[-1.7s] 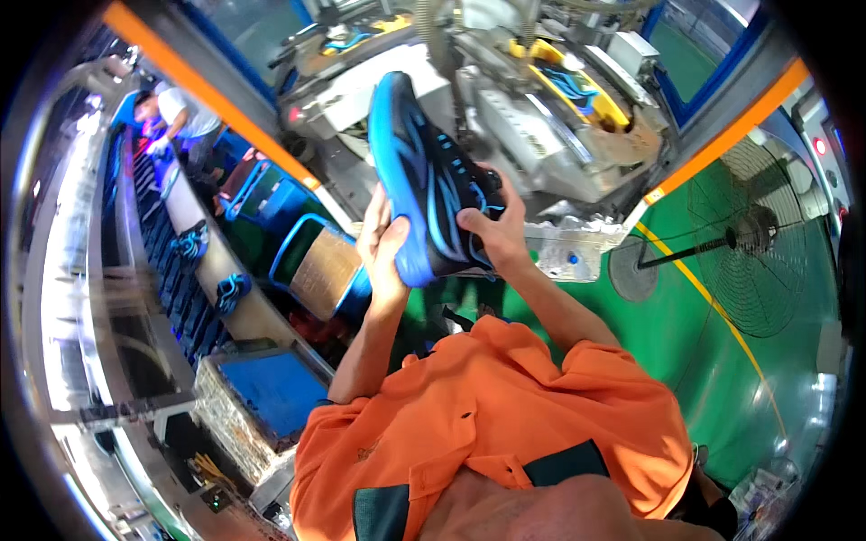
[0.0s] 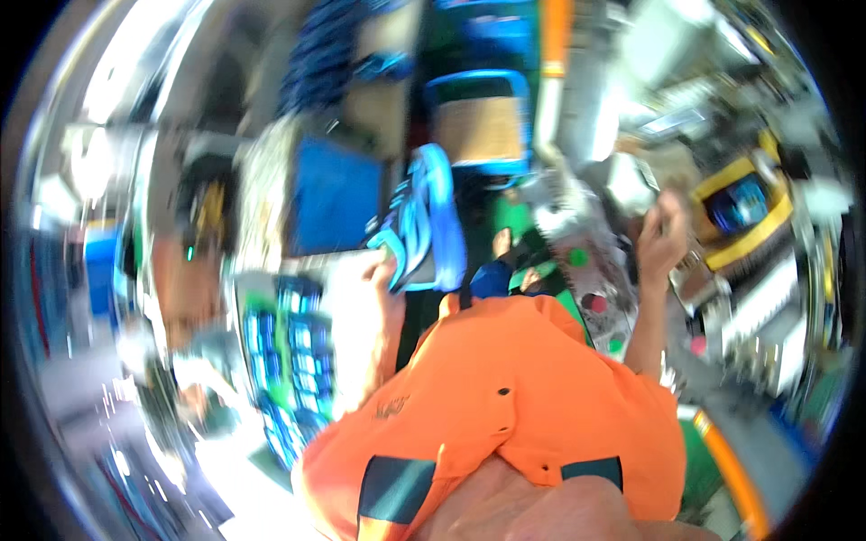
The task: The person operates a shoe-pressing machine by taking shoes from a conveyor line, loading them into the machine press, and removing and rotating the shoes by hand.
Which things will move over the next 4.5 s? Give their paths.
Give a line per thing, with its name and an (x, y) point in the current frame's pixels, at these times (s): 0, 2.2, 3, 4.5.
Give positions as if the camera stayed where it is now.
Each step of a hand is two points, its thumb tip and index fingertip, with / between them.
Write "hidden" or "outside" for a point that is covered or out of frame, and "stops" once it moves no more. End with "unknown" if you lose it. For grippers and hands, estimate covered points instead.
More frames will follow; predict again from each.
black and blue sneaker: hidden hidden (695, 292) (736, 201)
black and blue sneaker: hidden hidden (780, 343) (508, 136)
left hand: (398, 279)/(386, 263) (283, 261)/(291, 244) (646, 301)/(666, 257) (413, 182)/(407, 167)

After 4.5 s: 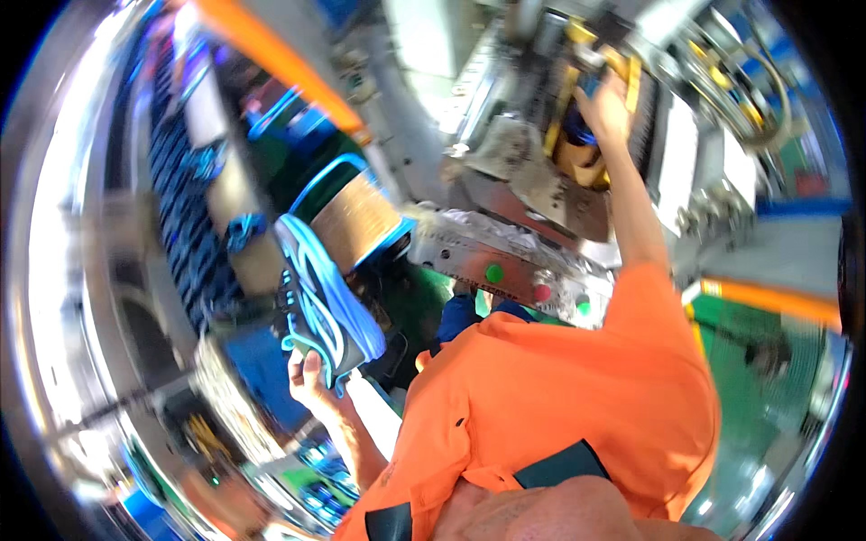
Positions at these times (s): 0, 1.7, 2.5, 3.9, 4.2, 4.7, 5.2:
black and blue sneaker: (325, 300) (293, 496) hidden hidden hidden hidden (285, 504)
black and blue sneaker: hidden hidden (187, 519) (736, 233) (649, 113) (602, 118) (605, 144)
black and blue sneaker: hidden hidden hidden (623, 119) (542, 184) (360, 338) (367, 440)
left hand: (315, 355)/(306, 343) (310, 472)/(318, 479) (205, 491)/(185, 451) (609, 116)/(601, 114) (481, 214)/(482, 193) (366, 383)/(360, 375) (379, 456)/(382, 452)
right hand: (581, 93)/(608, 78) (184, 496)/(183, 510) (102, 491)/(97, 464) (747, 251)/(767, 249) (662, 102)/(682, 113) (571, 135)/(579, 118) (433, 199)/(429, 190)

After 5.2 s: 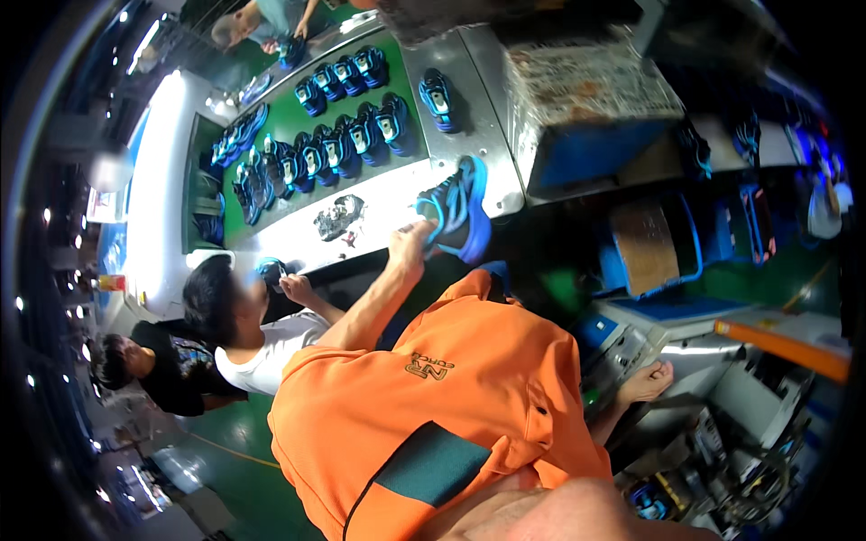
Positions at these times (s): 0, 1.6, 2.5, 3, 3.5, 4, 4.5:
black and blue sneaker: (456, 210) hidden hidden hidden hidden hidden (436, 102)
black and blue sneaker: hidden outside (613, 504) outside outside (645, 516) (630, 515)
black and blue sneaker: hidden hidden outside (633, 532) (654, 522) (658, 345) (474, 218)
left hand: (433, 220)/(433, 222) (496, 110)/(519, 112) (613, 478)/(634, 470) (610, 526)/(626, 516) (652, 470)/(654, 463) (605, 309)/(613, 290) (446, 222)/(447, 218)

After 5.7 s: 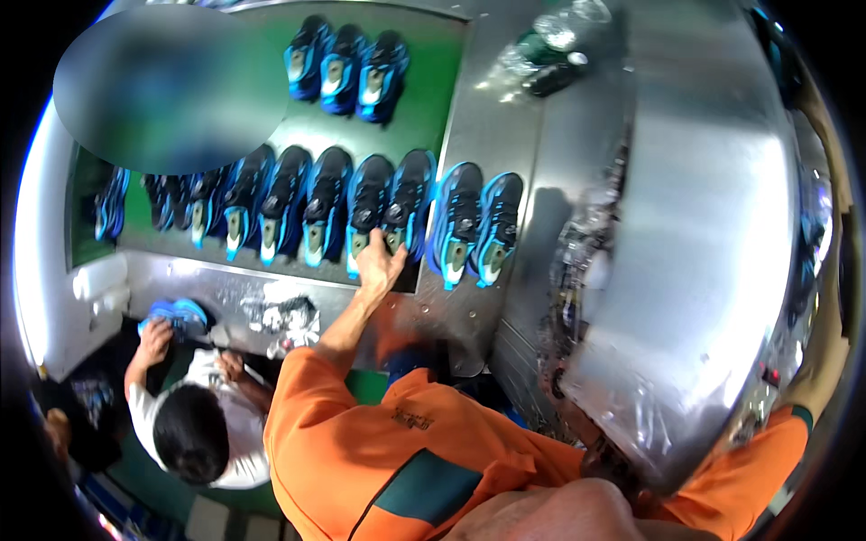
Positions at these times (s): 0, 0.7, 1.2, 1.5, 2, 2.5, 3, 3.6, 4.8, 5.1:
black and blue sneaker: (409, 200) (419, 232) (419, 232) (419, 232) (419, 232) (419, 232) (419, 232) (419, 232) (401, 221) (412, 214)
black and blue sneaker: hidden (717, 529) outside outside outside outside outside hidden hidden hidden
black and blue sneaker: hidden hidden hidden outside outside outside (550, 519) (476, 474) (426, 84) (426, 84)
black and blue sneaker: hidden hidden hidden hidden hidden hidden hidden hidden (800, 243) (787, 414)
left hand: (400, 248)/(382, 240) (585, 493)/(627, 445) (552, 539)/(560, 529) outside outside/(485, 539) (520, 540)/(523, 529) (538, 499)/(543, 486) (432, 450)/(428, 432) (439, 185)/(426, 167) (565, 436)/(568, 437)

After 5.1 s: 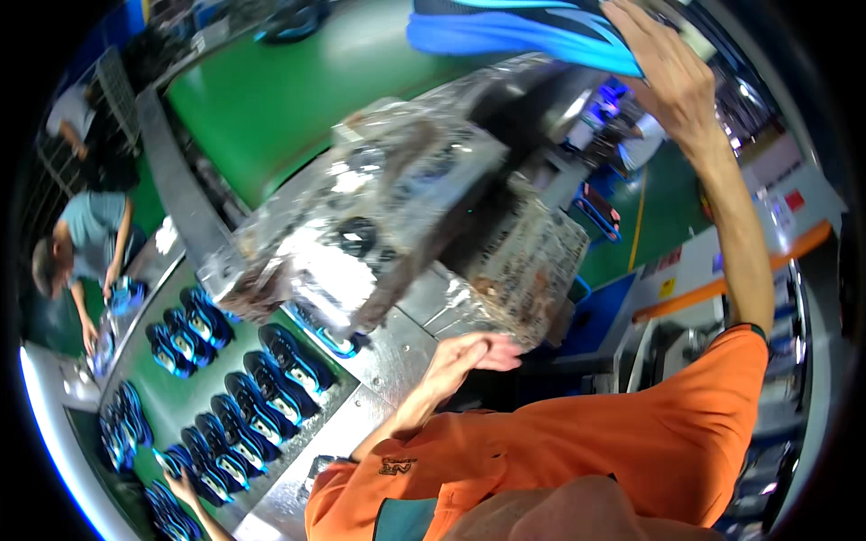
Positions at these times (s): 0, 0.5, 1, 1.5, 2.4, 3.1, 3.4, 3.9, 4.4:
black and blue sneaker: (528, 30) (679, 376) (674, 459) (648, 533) (672, 436) hidden hidden hidden hidden
black and blue sneaker: hidden hidden (701, 482) (681, 445) (692, 378) (550, 436) (363, 383) (229, 270) hidden
black and blue sneaker: hidden hidden hidden hidden hidden hidden (483, 32) (409, 13) (419, 34)
left hand: (479, 339)/(505, 332) (652, 354)/(678, 385) (657, 465)/(673, 444) (668, 454)/(671, 442) (633, 367)/(629, 354) (488, 447)/(478, 442) (340, 394)/(330, 394) (249, 277)/(239, 283) (338, 326)/(338, 318)
right hand: (627, 63)/(617, 16) (706, 386)/(725, 370) (662, 477)/(662, 473) outside (676, 428)/(684, 439) (643, 361)/(647, 354) (633, 173)/(637, 156) (475, 12)/outside (461, 22)/outside

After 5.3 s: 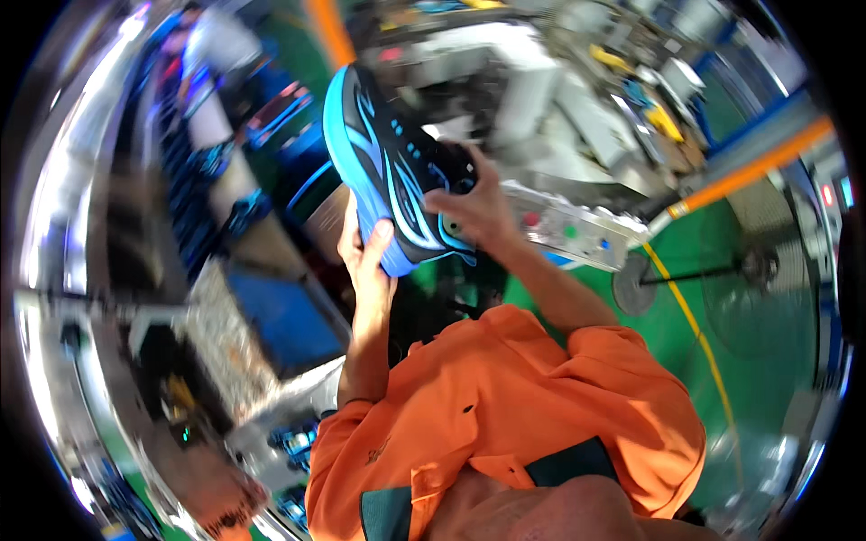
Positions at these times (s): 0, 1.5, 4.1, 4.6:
black and blue sneaker: (395, 169) (555, 88) hidden hidden
black and blue sneaker: hidden hidden (92, 453) (305, 195)
left hand: (387, 225)/(365, 182) (405, 152)/(403, 140) (252, 456)/(220, 439) (310, 243)/(303, 206)
right hand: (431, 200)/(439, 149) (555, 73)/(576, 69) unknown

